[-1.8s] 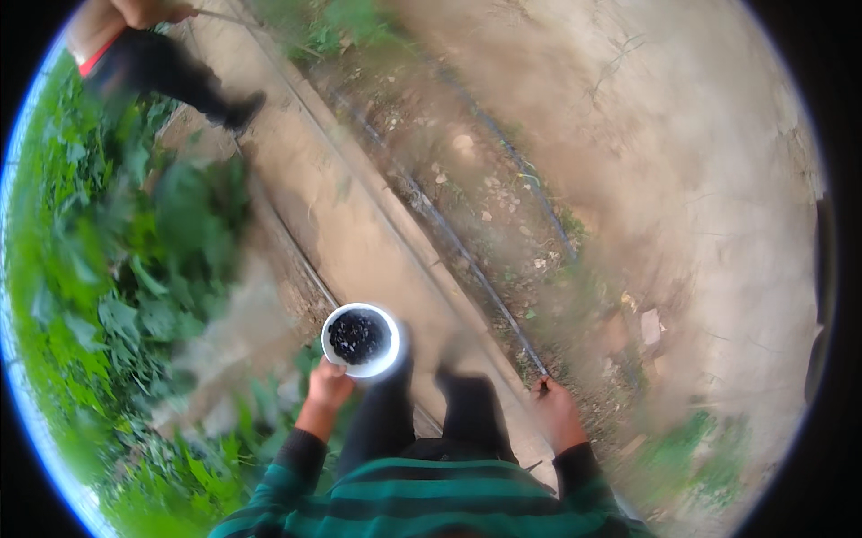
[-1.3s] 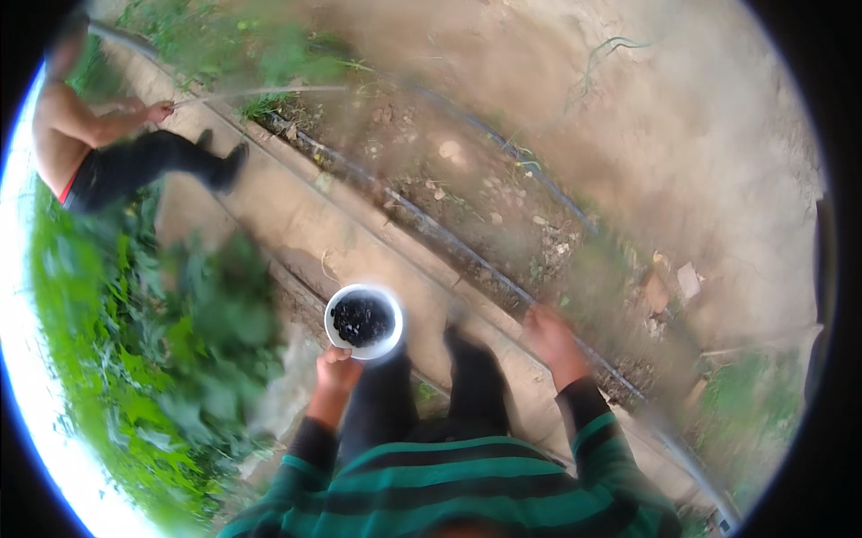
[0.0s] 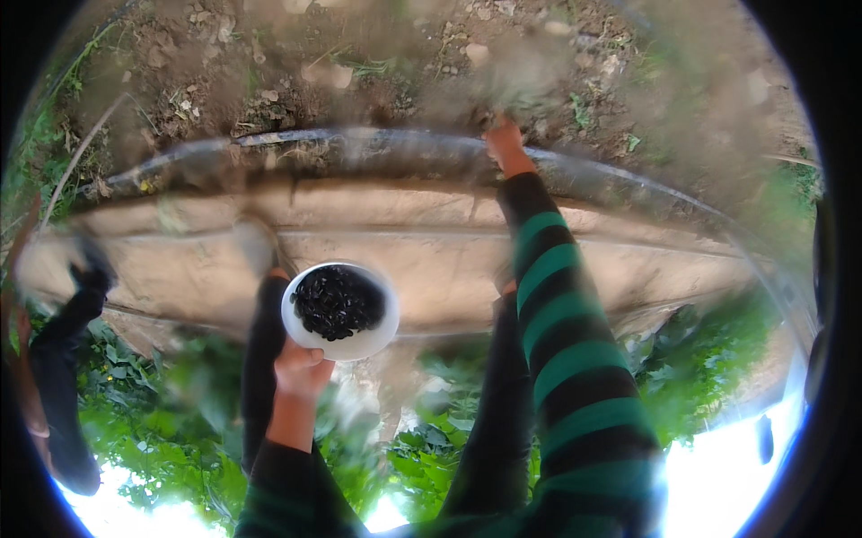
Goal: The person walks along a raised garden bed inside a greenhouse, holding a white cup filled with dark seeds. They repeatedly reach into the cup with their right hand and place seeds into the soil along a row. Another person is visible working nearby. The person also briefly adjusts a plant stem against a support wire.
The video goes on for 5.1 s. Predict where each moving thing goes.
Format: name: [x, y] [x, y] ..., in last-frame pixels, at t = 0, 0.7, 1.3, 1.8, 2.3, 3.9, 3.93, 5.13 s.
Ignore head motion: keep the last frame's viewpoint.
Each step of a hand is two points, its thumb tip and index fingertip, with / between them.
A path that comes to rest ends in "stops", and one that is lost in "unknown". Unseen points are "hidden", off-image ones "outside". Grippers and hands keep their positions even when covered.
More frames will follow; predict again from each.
white cup of dark seeds: [339, 311] [341, 305] [328, 303] [326, 302] [318, 302] [167, 309] [167, 308] [177, 322]
left hand: [318, 356]/[321, 292] [324, 347]/[327, 289] [306, 348]/[310, 286] [302, 349]/[308, 288] [294, 354]/[305, 288] [171, 370]/[177, 292] [171, 368]/[178, 291] [186, 379]/[191, 310]
right hand: [483, 121]/[487, 110] [479, 127]/[479, 124] [410, 117]/[401, 114] [399, 117]/[401, 118] [382, 129]/[378, 127] [226, 123]/[229, 122] [227, 124]/[229, 122] [204, 118]/[204, 117]

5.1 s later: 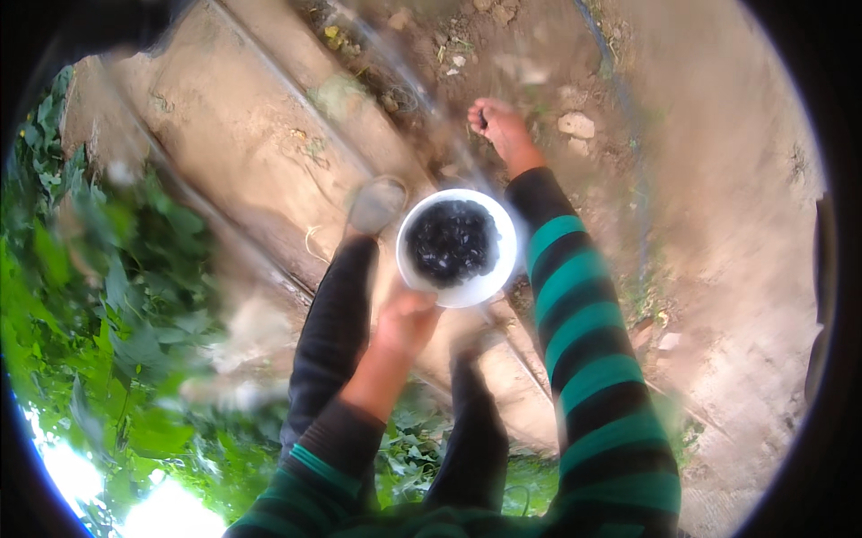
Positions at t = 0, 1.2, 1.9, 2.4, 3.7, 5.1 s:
white cup of dark seeds: [455, 247] [444, 204] [433, 181] [421, 165] [423, 163] [358, 187]
left hand: [431, 297]/[440, 240] [418, 256]/[426, 206] [407, 231]/[417, 182] [393, 218]/[408, 166] [402, 221]/[406, 168] [357, 248]/[366, 194]
right hand: [480, 106]/[474, 101] [428, 26]/[424, 29] outside outside outside [384, 204]/[364, 171]

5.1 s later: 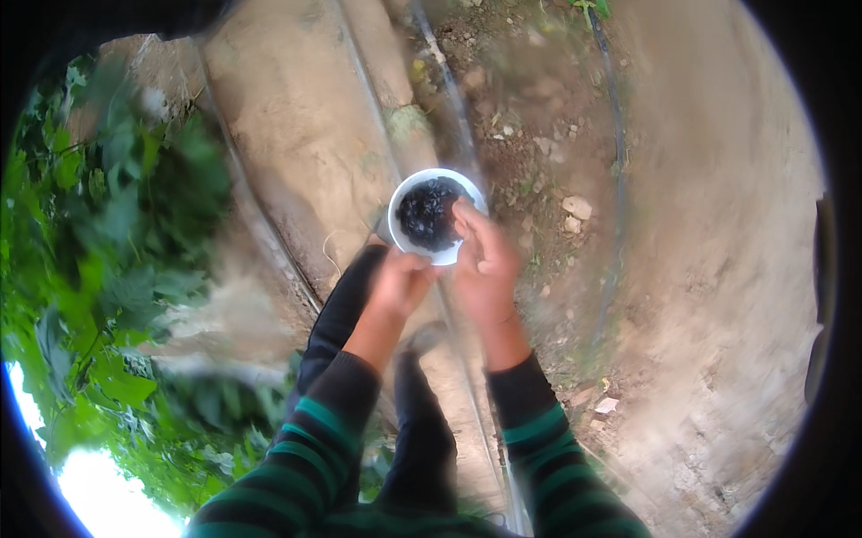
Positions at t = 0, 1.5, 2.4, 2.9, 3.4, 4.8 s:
white cup of dark seeds: [435, 215] [394, 211] [387, 206] [390, 207] [391, 190] [344, 227]
left hand: [425, 260]/[435, 221] [421, 255]/[428, 213] [415, 253]/[418, 213] [417, 251]/[416, 208] [396, 232]/[399, 210] [253, 312]/[245, 288]
right hand: [462, 236]/[460, 210] [443, 194]/[442, 187] [439, 220]/[436, 196] [441, 212]/[443, 189] [439, 228]/[445, 203] [555, 441]/[559, 439]

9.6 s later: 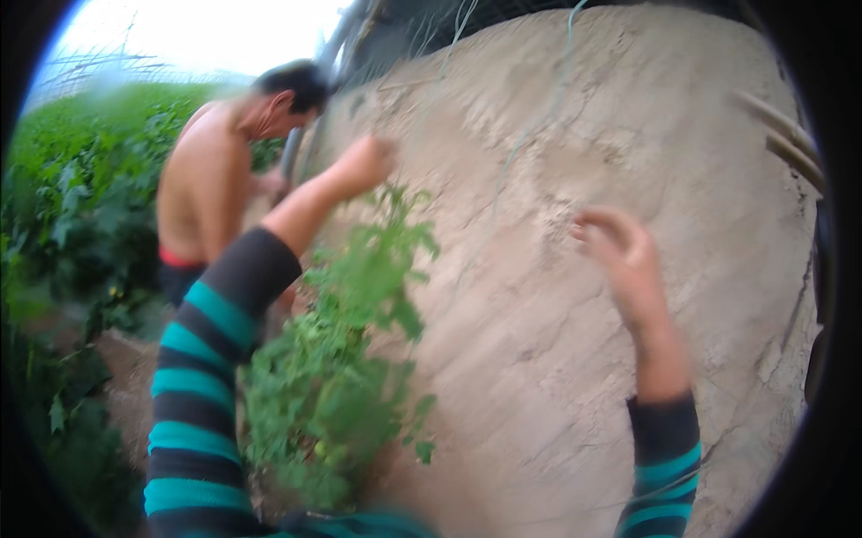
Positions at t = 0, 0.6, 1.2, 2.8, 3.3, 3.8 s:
tall leafy tomato plant: [350, 350] [379, 310] [383, 287] [426, 345] [454, 368] [477, 388]
thin pale green support string: [431, 94] [454, 74] [457, 64] hidden hidden hidden
left hand: [396, 159]/[399, 154] [425, 164]/[433, 176] [403, 127]/[413, 140] [518, 166]/[524, 163] unknown
right hand: [590, 232]/[584, 217] outside outside [677, 259]/[667, 239] unknown

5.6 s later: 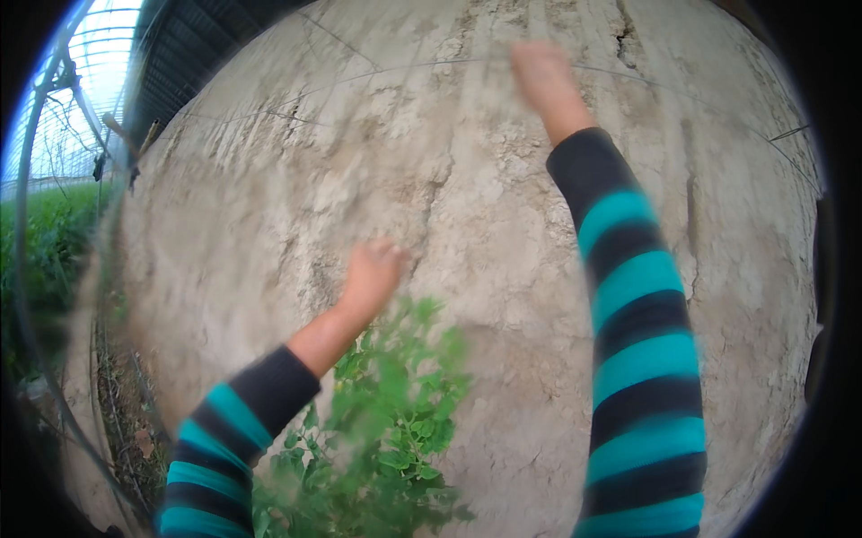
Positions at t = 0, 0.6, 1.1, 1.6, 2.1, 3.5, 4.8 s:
tall leafy tomato plant: [377, 424] [401, 414] [403, 409] [400, 404] [397, 406] [409, 412] hidden
thin pale green support string: [458, 168] [472, 172] [470, 166] [453, 169] [454, 171] [461, 188] hidden
left hand: [398, 248]/[406, 259] [424, 247]/[430, 255] [423, 250]/[432, 259] [424, 248]/[431, 257] [421, 248]/[429, 256] [434, 275]/[440, 283] unknown
right hand: [526, 66]/[522, 60] [503, 82]/[505, 78] [513, 67]/[517, 65] [478, 70]/[488, 73] [495, 63]/[495, 63] [505, 67]/[513, 61] unknown

